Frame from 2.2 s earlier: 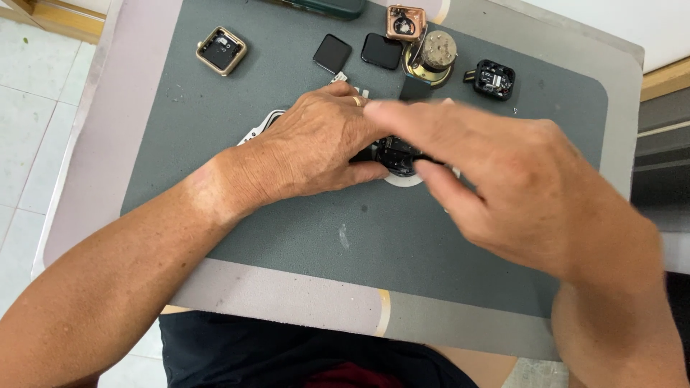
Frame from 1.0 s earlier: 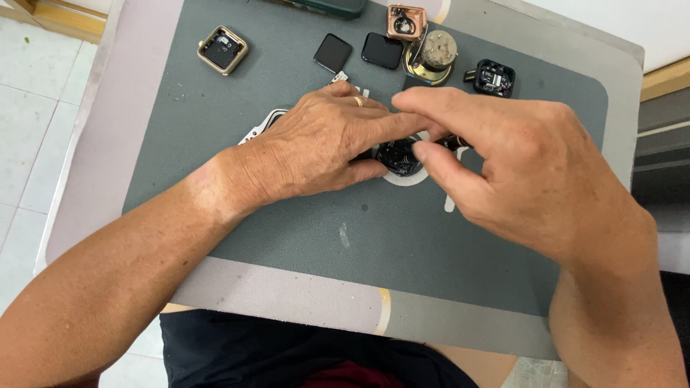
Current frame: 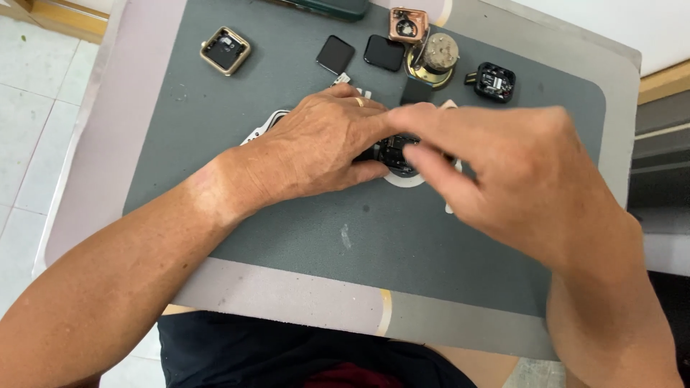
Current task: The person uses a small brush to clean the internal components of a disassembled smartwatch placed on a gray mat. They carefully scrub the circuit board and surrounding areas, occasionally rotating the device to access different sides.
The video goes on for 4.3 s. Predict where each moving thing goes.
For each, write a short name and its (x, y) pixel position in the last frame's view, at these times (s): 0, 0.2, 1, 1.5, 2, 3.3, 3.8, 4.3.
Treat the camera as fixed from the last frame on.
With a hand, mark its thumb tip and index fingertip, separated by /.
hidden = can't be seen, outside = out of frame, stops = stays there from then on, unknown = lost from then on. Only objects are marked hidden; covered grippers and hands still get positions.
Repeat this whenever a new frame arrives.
left hand: (381, 172)/(407, 125) (380, 166)/(414, 122) (380, 168)/(414, 122) (386, 170)/(401, 132) (380, 172)/(419, 117) (381, 173)/(420, 118) (381, 170)/(396, 131) (380, 169)/(413, 118)
right hand: (418, 142)/(395, 130) (448, 157)/(401, 103) (430, 139)/(412, 127) (444, 161)/(379, 128) (422, 144)/(393, 124) (422, 145)/(394, 122) (443, 158)/(386, 118) (433, 135)/(414, 118)

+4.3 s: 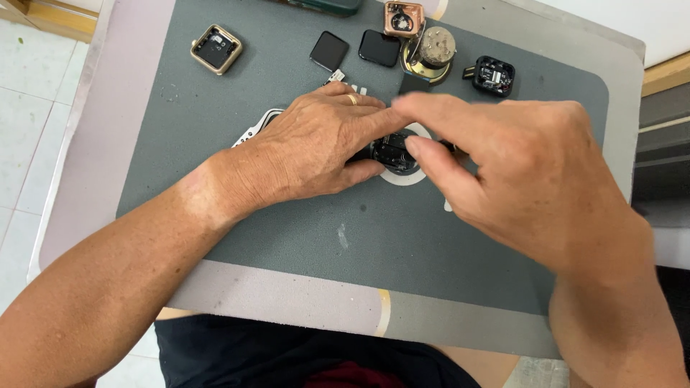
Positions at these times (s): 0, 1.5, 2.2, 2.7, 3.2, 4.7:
left hand: (376, 168)/(409, 116) (377, 168)/(384, 136) (379, 169)/(387, 138) (373, 168)/(402, 122) (379, 164)/(395, 128) (376, 166)/(411, 114)
right hand: (428, 134)/(408, 116) (435, 148)/(378, 107) (439, 164)/(364, 132) (435, 138)/(388, 101) (424, 151)/(374, 116) (422, 130)/(405, 119)

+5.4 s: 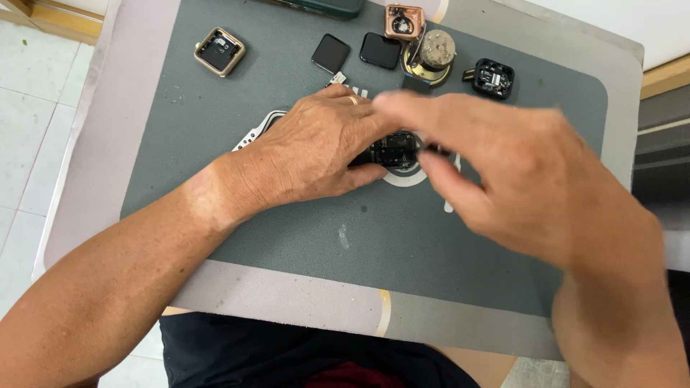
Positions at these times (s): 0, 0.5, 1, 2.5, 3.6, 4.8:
opened black smartwatch body with protruding connectors: (396, 149) (392, 150) (396, 152) (384, 152) (381, 161) (381, 159)
small black and yellow hand tool: (438, 149) (446, 148) (460, 136) (436, 144) (441, 151) (431, 151)
left hand: (377, 172)/(407, 122) (387, 176)/(404, 115) (398, 179)/(420, 112) (369, 172)/(422, 118) (366, 179)/(417, 121) (361, 175)/(412, 139)
right hand: (435, 151)/(382, 102) (428, 141)/(389, 126) (436, 132)/(399, 77) (450, 149)/(391, 88) (413, 140)/(398, 109) (415, 154)/(391, 99)

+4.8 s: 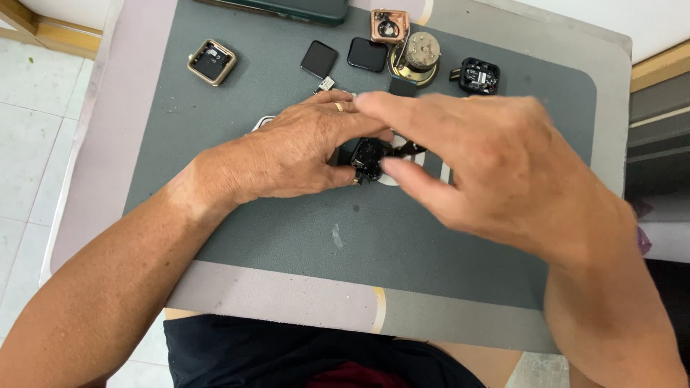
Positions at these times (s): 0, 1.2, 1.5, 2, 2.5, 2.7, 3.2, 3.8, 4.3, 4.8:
opened black smartwatch body with protruding connectors: (369, 158) (355, 227) (357, 227) (356, 223) (356, 226) (353, 228) (354, 232) stops
small black and yellow hand tool: (410, 149) hidden hidden (389, 204) hidden hidden hidden (431, 183) hidden hidden
left hand: (350, 175)/(398, 139) (340, 245)/(370, 196) (345, 249)/(369, 184) (349, 243)/(368, 186) (341, 246)/(367, 189) (339, 247)/(367, 190) (331, 244)/(361, 208) (332, 245)/(360, 197) (335, 246)/(361, 179) (336, 242)/(360, 182)
right hand: (397, 152)/(368, 100) (384, 210)/(361, 207) (393, 198)/(359, 203) (395, 207)/(345, 178) (398, 225)/(357, 203) (377, 228)/(371, 210) (409, 225)/(336, 204) (400, 227)/(330, 216) (374, 221)/(372, 207) (384, 222)/(332, 215)

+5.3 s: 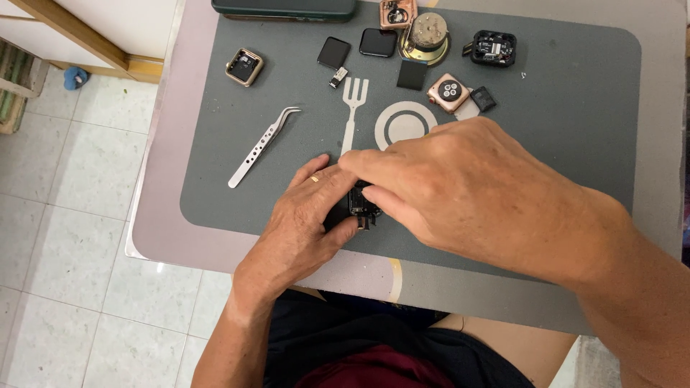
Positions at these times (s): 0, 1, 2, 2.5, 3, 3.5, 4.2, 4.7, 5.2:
small black and yellow hand tool: hidden hidden hidden hidden (418, 136) (411, 150) (410, 145) (409, 142) hidden
left hand: (348, 218)/(369, 175) (347, 216)/(368, 178) (350, 216)/(365, 181) (353, 216)/(368, 169) (349, 218)/(368, 170) (354, 215)/(364, 162) (347, 220)/(367, 166) (347, 217)/(364, 174) (347, 219)/(369, 174)
right hand: (372, 178)/(366, 178) (376, 187)/(362, 194) (376, 182)/(346, 166) (370, 192)/(334, 189) (370, 188)/(337, 172) (383, 193)/(329, 186) (375, 169)/(386, 187) (394, 179)/(318, 172) (360, 162)/(388, 185)

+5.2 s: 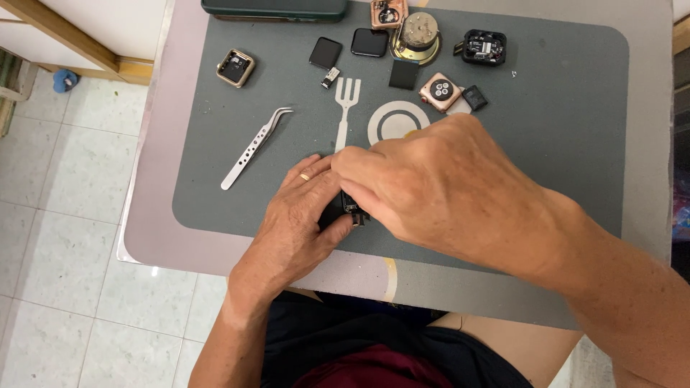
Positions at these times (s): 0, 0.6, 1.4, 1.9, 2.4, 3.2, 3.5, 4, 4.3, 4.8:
small black and yellow hand tool: hidden hidden (400, 135) (408, 138) (408, 141) hidden hidden hidden hidden (414, 146)
left hand: (343, 219)/(364, 173) (344, 219)/(363, 180) (346, 216)/(359, 179) (343, 217)/(364, 166) (346, 217)/(360, 160) (344, 219)/(364, 169) (346, 217)/(362, 176) (347, 219)/(364, 166) (343, 220)/(358, 182) (344, 215)/(358, 171)
right hand: (355, 161)/(382, 183) (377, 166)/(336, 164) (383, 184)/(312, 173) (360, 168)/(376, 185) (366, 173)/(346, 175) (366, 178)/(338, 170) (368, 173)/(309, 156) (371, 176)/(339, 163) (357, 177)/(336, 160) (405, 189)/(322, 169)

